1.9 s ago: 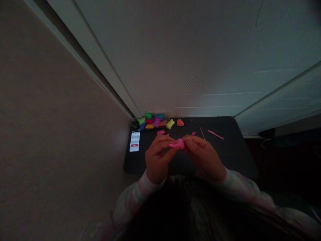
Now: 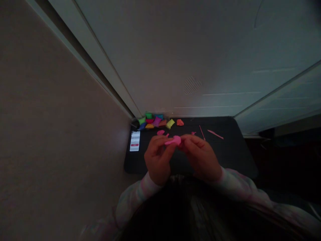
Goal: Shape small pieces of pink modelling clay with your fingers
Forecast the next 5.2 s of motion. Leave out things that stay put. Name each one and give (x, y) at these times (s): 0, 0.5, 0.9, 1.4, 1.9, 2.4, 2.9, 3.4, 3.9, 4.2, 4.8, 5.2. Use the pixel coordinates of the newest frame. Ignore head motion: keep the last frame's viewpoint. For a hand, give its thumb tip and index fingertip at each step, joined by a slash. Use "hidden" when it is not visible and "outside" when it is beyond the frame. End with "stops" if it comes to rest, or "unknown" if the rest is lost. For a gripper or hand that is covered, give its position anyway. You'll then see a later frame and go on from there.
pink clay piece with a stem: (176, 141) (178, 142) (179, 143) (179, 146) (179, 145) (177, 143) (179, 145) (179, 146) (180, 148) (176, 145) (178, 146) (178, 147)
left hand: (174, 143)/(174, 141) (178, 146)/(179, 141) (180, 145)/(181, 141) (181, 148)/(182, 145) (181, 148)/(182, 146) (177, 148)/(176, 143) (178, 148)/(178, 145) (179, 149)/(179, 146) (181, 150)/(180, 148) (176, 147)/(174, 145) (177, 149)/(179, 146) (180, 151)/(180, 146)
right hand: (182, 141)/(178, 143) (177, 147)/(176, 147) (183, 143)/(181, 149) (181, 143)/(177, 149) (181, 141)/(180, 150) (178, 149)/(177, 148) (184, 142)/(181, 152) (182, 142)/(182, 151) (184, 140)/(182, 149) (178, 149)/(176, 147) (178, 149)/(176, 149) (178, 146)/(177, 153)

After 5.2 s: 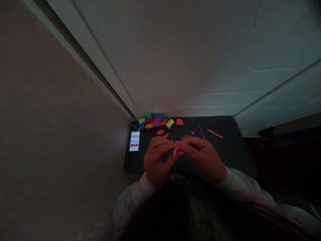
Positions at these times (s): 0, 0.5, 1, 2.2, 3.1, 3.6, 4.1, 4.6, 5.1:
pink clay piece with a stem: (178, 147) (177, 148) (177, 148) (178, 143) (178, 141) (178, 141) (179, 141) (179, 140) (181, 139)
left hand: (180, 151)/(179, 146) (180, 152)/(178, 149) (179, 152)/(179, 150) (175, 149)/(175, 146) (173, 145)/(174, 142) (172, 145)/(174, 144) (171, 144)/(172, 145) (171, 141)/(168, 146) (171, 144)/(174, 138)
right hand: (178, 146)/(176, 153) (177, 150)/(175, 151) (178, 147)/(179, 151) (178, 145)/(179, 147) (180, 148)/(178, 146) (180, 148)/(177, 147) (180, 149)/(177, 147) (179, 148)/(179, 148) (184, 145)/(181, 143)

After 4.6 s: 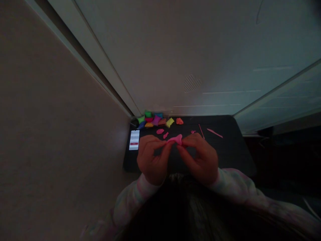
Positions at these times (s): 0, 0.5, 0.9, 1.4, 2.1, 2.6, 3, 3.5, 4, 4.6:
pink clay piece with a stem: (178, 139) (180, 138) (179, 141) (179, 142) (178, 142) (180, 143) (179, 143) (180, 142) (181, 146) (181, 158)
left hand: (171, 140)/(167, 145) (171, 143)/(173, 138) (175, 147)/(178, 145) (175, 147)/(177, 143) (174, 146)/(177, 145) (176, 147)/(179, 146) (176, 147)/(178, 144) (178, 149)/(180, 145) (174, 148)/(178, 145) (180, 158)/(178, 157)
right hand: (178, 148)/(178, 147) (183, 145)/(180, 143) (182, 147)/(179, 145) (182, 148)/(179, 146) (179, 147)/(176, 143) (180, 146)/(180, 145) (185, 148)/(177, 145) (182, 145)/(179, 144) (180, 148)/(180, 148) (182, 163)/(182, 159)

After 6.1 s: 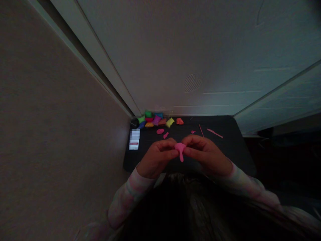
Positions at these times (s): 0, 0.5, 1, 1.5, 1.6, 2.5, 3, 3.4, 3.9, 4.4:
pink clay piece with a stem: (180, 148) (179, 149) (180, 144) (180, 141) (180, 139) (181, 150) (180, 150) (180, 152) (181, 153) (176, 147)
left hand: (181, 153)/(181, 151) (182, 152)/(180, 151) (181, 146)/(180, 149) (181, 146)/(179, 146) (180, 145)/(179, 144) (182, 152)/(178, 150) (182, 154)/(177, 150) (182, 156)/(176, 154) (181, 156)/(177, 151) (178, 152)/(175, 145)
right hand: (182, 151)/(183, 151) (182, 152)/(182, 150) (184, 145)/(181, 145) (184, 141)/(180, 142) (182, 144)/(179, 141) (180, 152)/(181, 153) (180, 153)/(181, 153) (180, 154)/(182, 158) (181, 153)/(183, 157) (186, 153)/(175, 148)

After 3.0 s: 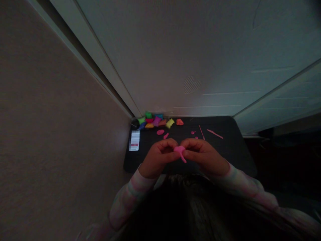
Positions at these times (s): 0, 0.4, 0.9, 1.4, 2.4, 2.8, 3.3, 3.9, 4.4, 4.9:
pink clay piece with a stem: (180, 151) (180, 154) (181, 154) (176, 148) (180, 144) (180, 143) (178, 144) (178, 144) (180, 141) (181, 142)
left hand: (182, 156)/(177, 152) (182, 157)/(176, 155) (181, 158)/(177, 153) (178, 153)/(175, 147) (173, 149)/(179, 145) (175, 148)/(178, 146) (174, 148)/(178, 142) (173, 147)/(177, 144) (177, 149)/(181, 143) (176, 148)/(182, 144)
right hand: (180, 154)/(181, 154) (180, 156)/(182, 159) (181, 155)/(183, 159) (185, 154)/(175, 150) (185, 147)/(180, 147) (183, 148)/(181, 144) (183, 148)/(177, 145) (182, 148)/(179, 145) (184, 144)/(180, 141) (185, 144)/(180, 141)

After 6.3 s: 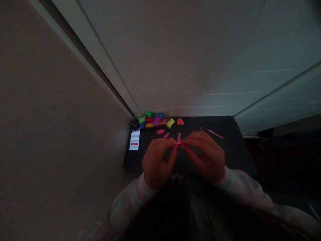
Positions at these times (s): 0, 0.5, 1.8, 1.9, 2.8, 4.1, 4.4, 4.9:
pink clay piece with a stem: (179, 141) (180, 140) (179, 141) (180, 141) (181, 142) (176, 144) (179, 151) (176, 157)
left hand: (174, 147)/(175, 141) (176, 147)/(179, 144) (176, 147)/(180, 143) (175, 146)/(181, 143) (179, 147)/(181, 146) (173, 145)/(175, 150) (180, 152)/(180, 156) (179, 158)/(177, 164)
right hand: (183, 146)/(179, 143) (184, 145)/(182, 143) (183, 145)/(180, 144) (183, 145)/(180, 144) (184, 145)/(181, 146) (183, 147)/(178, 140) (182, 151)/(180, 150) (179, 157)/(180, 157)

